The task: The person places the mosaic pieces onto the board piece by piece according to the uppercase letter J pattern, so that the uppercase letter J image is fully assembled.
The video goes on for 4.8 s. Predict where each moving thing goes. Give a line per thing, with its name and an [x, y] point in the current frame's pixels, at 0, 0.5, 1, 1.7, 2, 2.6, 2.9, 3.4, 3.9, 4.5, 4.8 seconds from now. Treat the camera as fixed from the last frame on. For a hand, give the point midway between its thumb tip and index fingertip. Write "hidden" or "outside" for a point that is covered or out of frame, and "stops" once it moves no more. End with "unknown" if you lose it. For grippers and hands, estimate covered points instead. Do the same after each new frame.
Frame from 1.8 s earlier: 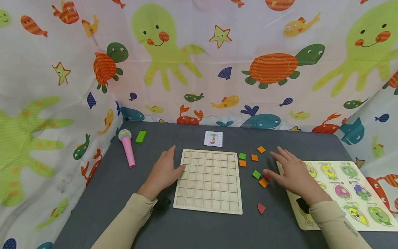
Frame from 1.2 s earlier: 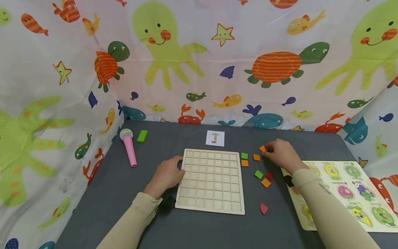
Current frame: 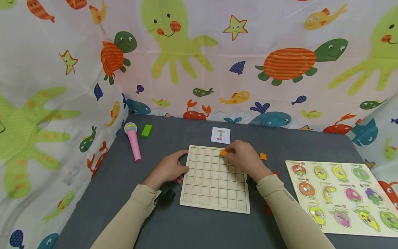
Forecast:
orange square tile: [224, 152] [208, 158] stops
orange square tile: [272, 183] [272, 183] [272, 183] [272, 183] [272, 183] [272, 183] [272, 183] [272, 182] [272, 182] [254, 172] [235, 163]
right hand: [227, 154] [211, 158] [211, 158] [211, 158] [210, 158] [226, 159] [252, 170] [273, 185] [274, 185] [256, 173] [239, 164]

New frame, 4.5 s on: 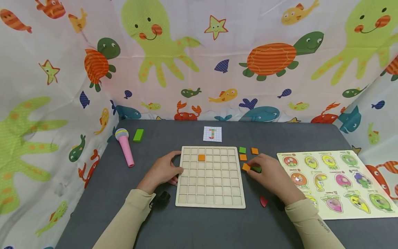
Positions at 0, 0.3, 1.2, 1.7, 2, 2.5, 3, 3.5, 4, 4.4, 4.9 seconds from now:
orange square tile: [246, 167] [227, 160] [216, 158] stops
green square tile: [257, 169] [257, 169] [257, 169] [257, 169] [257, 169] [257, 169] [257, 169] [258, 167] [257, 167] [245, 162] [217, 156]
right hand: [248, 168] [231, 161] [220, 158] [219, 158] [219, 158] [229, 157] [252, 164] [258, 167] [257, 168] [245, 163] [218, 156]

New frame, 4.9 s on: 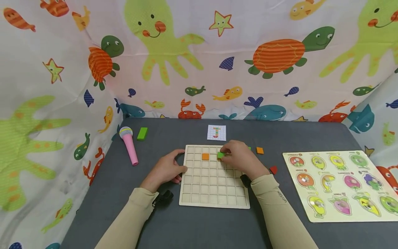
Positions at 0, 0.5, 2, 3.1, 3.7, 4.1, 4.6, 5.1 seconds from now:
green square tile: [221, 155] [212, 156] stops
orange square tile: [260, 150] [260, 150] hidden [260, 150] [242, 152] [220, 158] [212, 163] [212, 163]
right hand: [223, 156] [215, 156] [238, 149] [259, 150] [243, 153] [220, 159] [212, 163] [214, 163]

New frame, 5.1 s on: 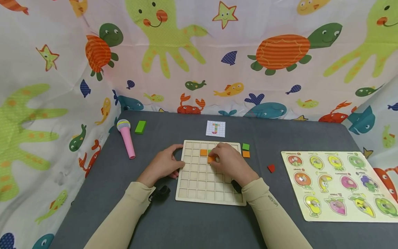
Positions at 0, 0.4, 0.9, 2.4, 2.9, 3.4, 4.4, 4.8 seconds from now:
green square tile: [246, 147] [246, 147] [246, 147] [246, 147] [245, 145] [244, 146] [211, 167] [211, 168]
right hand: [212, 160] [212, 160] [212, 160] [249, 146] [247, 145] [246, 147] [215, 168] [215, 168]

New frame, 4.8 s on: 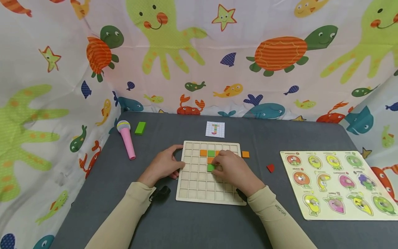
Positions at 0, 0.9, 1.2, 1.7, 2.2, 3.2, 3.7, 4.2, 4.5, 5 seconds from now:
orange square tile: [246, 154] [246, 154] [246, 154] [246, 154] [246, 154] [246, 153] [241, 159] [218, 170] [212, 175] [210, 175]
right hand: [215, 168] [214, 168] [215, 167] [215, 168] [219, 165] [249, 154] [244, 160] [222, 171] [216, 176] [215, 176]

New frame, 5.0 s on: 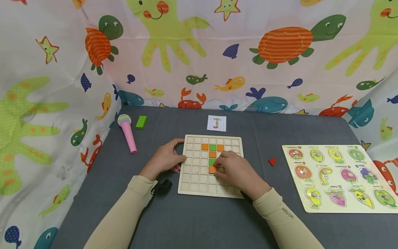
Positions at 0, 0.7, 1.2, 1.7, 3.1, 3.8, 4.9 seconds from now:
red mosaic tile: [272, 161] [272, 161] [272, 161] hidden [261, 161] [219, 171] [212, 178]
right hand: [217, 170] [217, 170] [219, 169] [254, 161] [261, 162] [220, 173] [213, 179]

